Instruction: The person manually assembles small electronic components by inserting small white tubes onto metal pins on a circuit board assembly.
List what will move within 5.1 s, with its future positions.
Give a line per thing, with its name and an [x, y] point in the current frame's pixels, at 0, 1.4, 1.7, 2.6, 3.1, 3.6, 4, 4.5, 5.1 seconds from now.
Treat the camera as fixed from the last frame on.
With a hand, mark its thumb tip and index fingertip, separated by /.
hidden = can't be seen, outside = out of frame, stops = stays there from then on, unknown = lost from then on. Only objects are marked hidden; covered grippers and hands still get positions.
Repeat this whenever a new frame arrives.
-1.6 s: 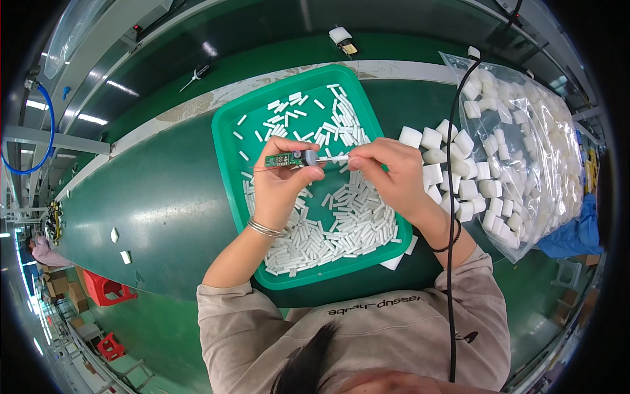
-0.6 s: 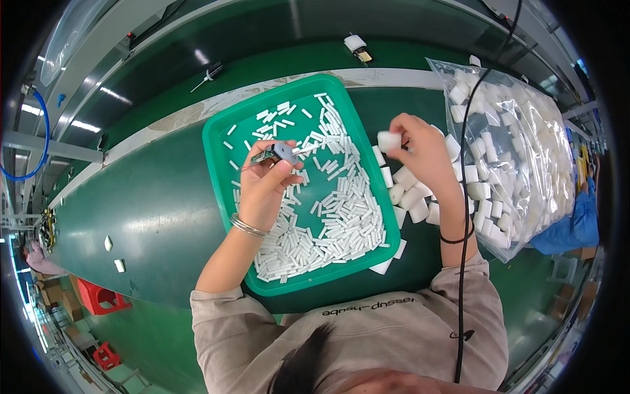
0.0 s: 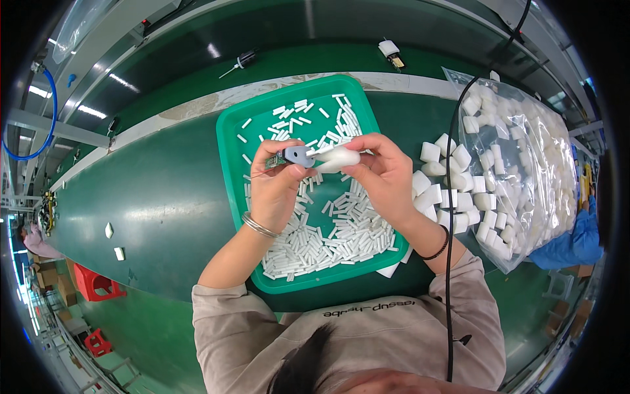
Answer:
circuit board assembly with metal pins: [291, 157] [246, 55] [250, 51] stops
circuit board assembly with metal pins: [245, 59] [245, 59] [245, 59] [317, 114] [306, 140] [317, 143] [337, 155] [332, 154] [321, 152]
white foam block: [338, 159] [260, 41] stops
left hand: [302, 167]/[288, 144] [218, 68]/[217, 69] [181, 64]/[159, 77] [308, 119]/[306, 95] [306, 147]/[291, 111] [320, 159]/[304, 120] [336, 177]/[324, 139] [328, 167]/[316, 140] [321, 163]/[310, 138]
right hand: [344, 167]/[347, 141] [346, 185]/[345, 148] [350, 177]/[344, 156] [351, 175]/[350, 167] [357, 160]/[356, 144] [359, 161]/[359, 146] [363, 162]/[364, 146] [356, 177]/[354, 151] [415, 142]/[421, 126]

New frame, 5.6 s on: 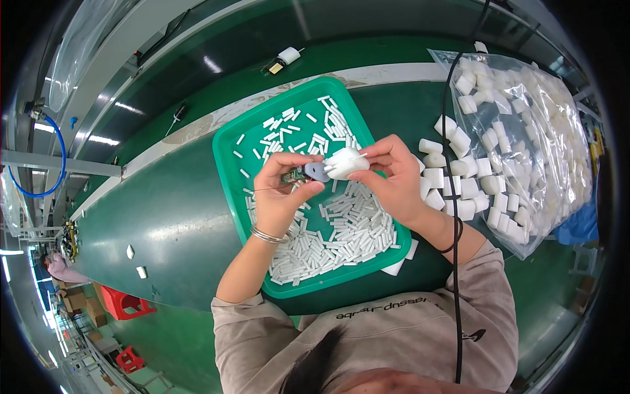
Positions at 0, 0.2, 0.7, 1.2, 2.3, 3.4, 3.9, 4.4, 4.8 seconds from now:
circuit board assembly with metal pins: [305, 172] [307, 174] [305, 182] [284, 165] [157, 129] stops
circuit board assembly with metal pins: [180, 112] [180, 112] [180, 112] [180, 112] [214, 73] [285, 150] [313, 171] [284, 160] [287, 159]
white foam block: [345, 164] [339, 169] [335, 178] [310, 156] [165, 115] stops
white foam block: hidden hidden hidden hidden hidden [428, 126] [428, 126] [420, 134] [338, 155]
small white tube: hidden hidden hidden hidden hidden [344, 167] [335, 177] [330, 155] [320, 153]
left hand: [321, 181]/[306, 157] [325, 185]/[312, 161] [335, 186]/[327, 161] [313, 165]/[304, 143] [223, 83]/[212, 74] [303, 166]/[282, 132] [331, 187]/[314, 160] [309, 165]/[293, 144] [302, 166]/[292, 148]
right hand: [352, 173]/[360, 149] [347, 176]/[359, 150] [345, 186]/[366, 166] [339, 177]/[348, 152] [328, 212]/[327, 201] [346, 167]/[343, 160] [351, 181]/[347, 171] [429, 137]/[426, 121] [346, 165]/[340, 142]

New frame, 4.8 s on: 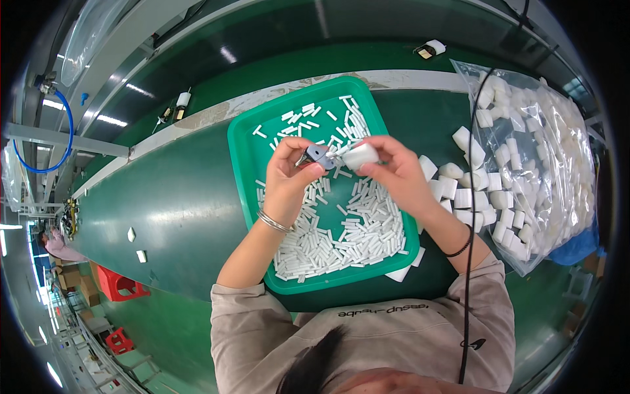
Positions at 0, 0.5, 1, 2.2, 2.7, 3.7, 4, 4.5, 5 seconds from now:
circuit board assembly with metal pins: [313, 155] [326, 168] [335, 173] [178, 107] stops
circuit board assembly with metal pins: [164, 115] [164, 115] [164, 115] [164, 115] [230, 77] [300, 151] [304, 150] [304, 148] [324, 172]
white foam block: [360, 156] [359, 167] [363, 169] [172, 102] stops
left hand: [321, 163]/[311, 144] [343, 185]/[335, 158] [347, 188]/[339, 156] [195, 101]/[183, 91] [236, 81]/[232, 78] [312, 166]/[300, 142] [315, 168]/[304, 144] [312, 164]/[302, 143] [339, 187]/[323, 159]
right hand: [364, 166]/[360, 142] [363, 180]/[374, 147] [359, 185]/[376, 163] [346, 197]/[341, 177] [361, 178]/[356, 164] [368, 166]/[362, 157] [372, 164]/[365, 155] [371, 168]/[364, 158] [365, 175]/[363, 167]

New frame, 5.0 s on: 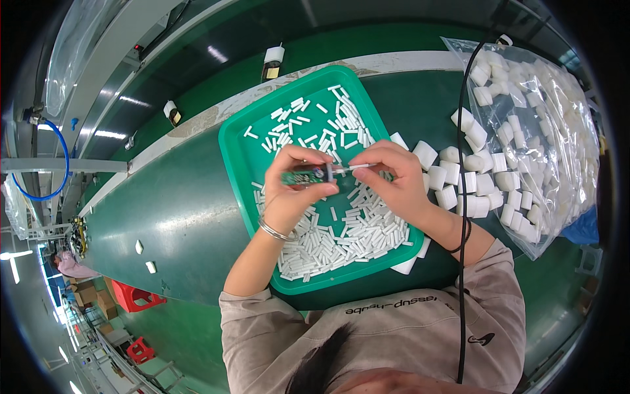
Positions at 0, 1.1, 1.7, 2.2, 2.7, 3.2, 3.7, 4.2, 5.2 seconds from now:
circuit board assembly with metal pins: [309, 175] [310, 167] [302, 163] [295, 168] [311, 176] [312, 178] [260, 139] [145, 120] [174, 96]
circuit board assembly with metal pins: [130, 142] [130, 142] [130, 142] [130, 142] [130, 142] [130, 142] [130, 142] [130, 142] [318, 133]
white foam block: [424, 155] [422, 158] [358, 148] [340, 160] [347, 168] [346, 164] [263, 114] [231, 107] [165, 95]
small white tube: [358, 166] [348, 157] [330, 146] hidden hidden hidden hidden hidden hidden
left hand: [334, 183]/[315, 156] [326, 167]/[314, 148] [311, 161]/[297, 138] [324, 170]/[307, 144] [339, 184]/[316, 136] [339, 174]/[332, 149] [248, 124]/[255, 116] [144, 120]/[134, 126] [289, 122]/[301, 111]
right hand: [361, 168]/[358, 160] [435, 155]/[422, 135] [366, 148]/[364, 123] [355, 163]/[357, 141] [349, 182]/[366, 157] [350, 173]/[364, 149] [349, 166]/[354, 124] [343, 179]/[336, 154] [347, 180]/[337, 172]

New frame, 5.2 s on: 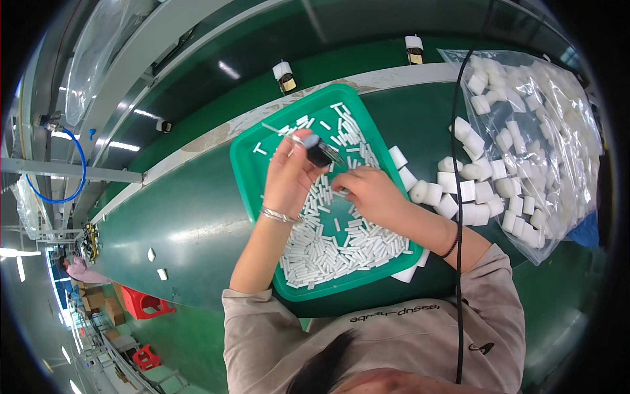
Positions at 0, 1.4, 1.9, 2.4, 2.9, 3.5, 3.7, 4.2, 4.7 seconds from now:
circuit board assembly with metal pins: [315, 151] [313, 163] [319, 181] [326, 173] [319, 177] [322, 182] [325, 175] [313, 161] [309, 160]
white foam block: hidden hidden hidden hidden hidden [458, 130] [458, 130] [464, 135] [350, 155]
small white tube: hidden hidden [353, 176] [350, 168] [346, 176] [345, 185] [348, 177] [346, 156] hidden
left hand: [295, 139]/[306, 128] [322, 161]/[316, 146] [336, 183]/[338, 158] [338, 185]/[332, 159] [337, 186]/[326, 163] [340, 194]/[333, 169] [340, 184]/[332, 161] [329, 167]/[318, 148] [321, 165]/[307, 145]

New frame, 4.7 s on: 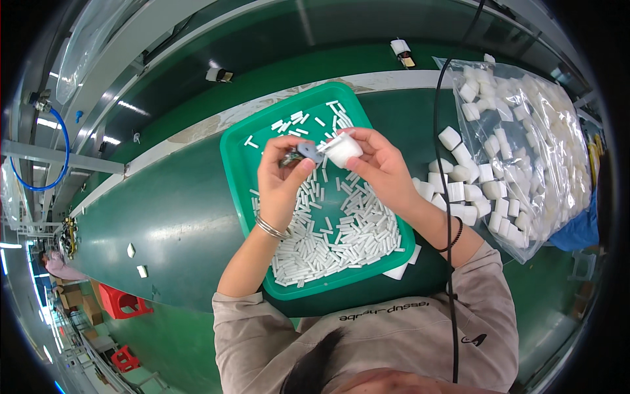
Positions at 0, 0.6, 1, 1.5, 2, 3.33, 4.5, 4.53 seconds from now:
circuit board assembly with metal pins: [302, 154] [306, 163] [309, 170] [314, 176] [320, 165] [168, 129] stops
circuit board assembly with metal pins: [137, 137] [137, 137] [137, 137] [137, 137] [137, 137] hidden [275, 149] [275, 150]
white foam block: [343, 151] [345, 161] [343, 168] [347, 168] [359, 156] [168, 120] stops
left hand: [314, 159]/[301, 139] [324, 169]/[311, 146] [330, 177]/[315, 154] [336, 180]/[318, 163] [338, 166]/[331, 145] [183, 106]/[174, 103] [292, 155]/[280, 133] [292, 156]/[280, 133]
right hand: [350, 158]/[343, 128] [353, 166]/[353, 134] [350, 176]/[359, 149] [348, 174]/[365, 155] [347, 169]/[370, 120] [429, 304]/[428, 278] [353, 169]/[357, 148] [358, 162]/[362, 137]

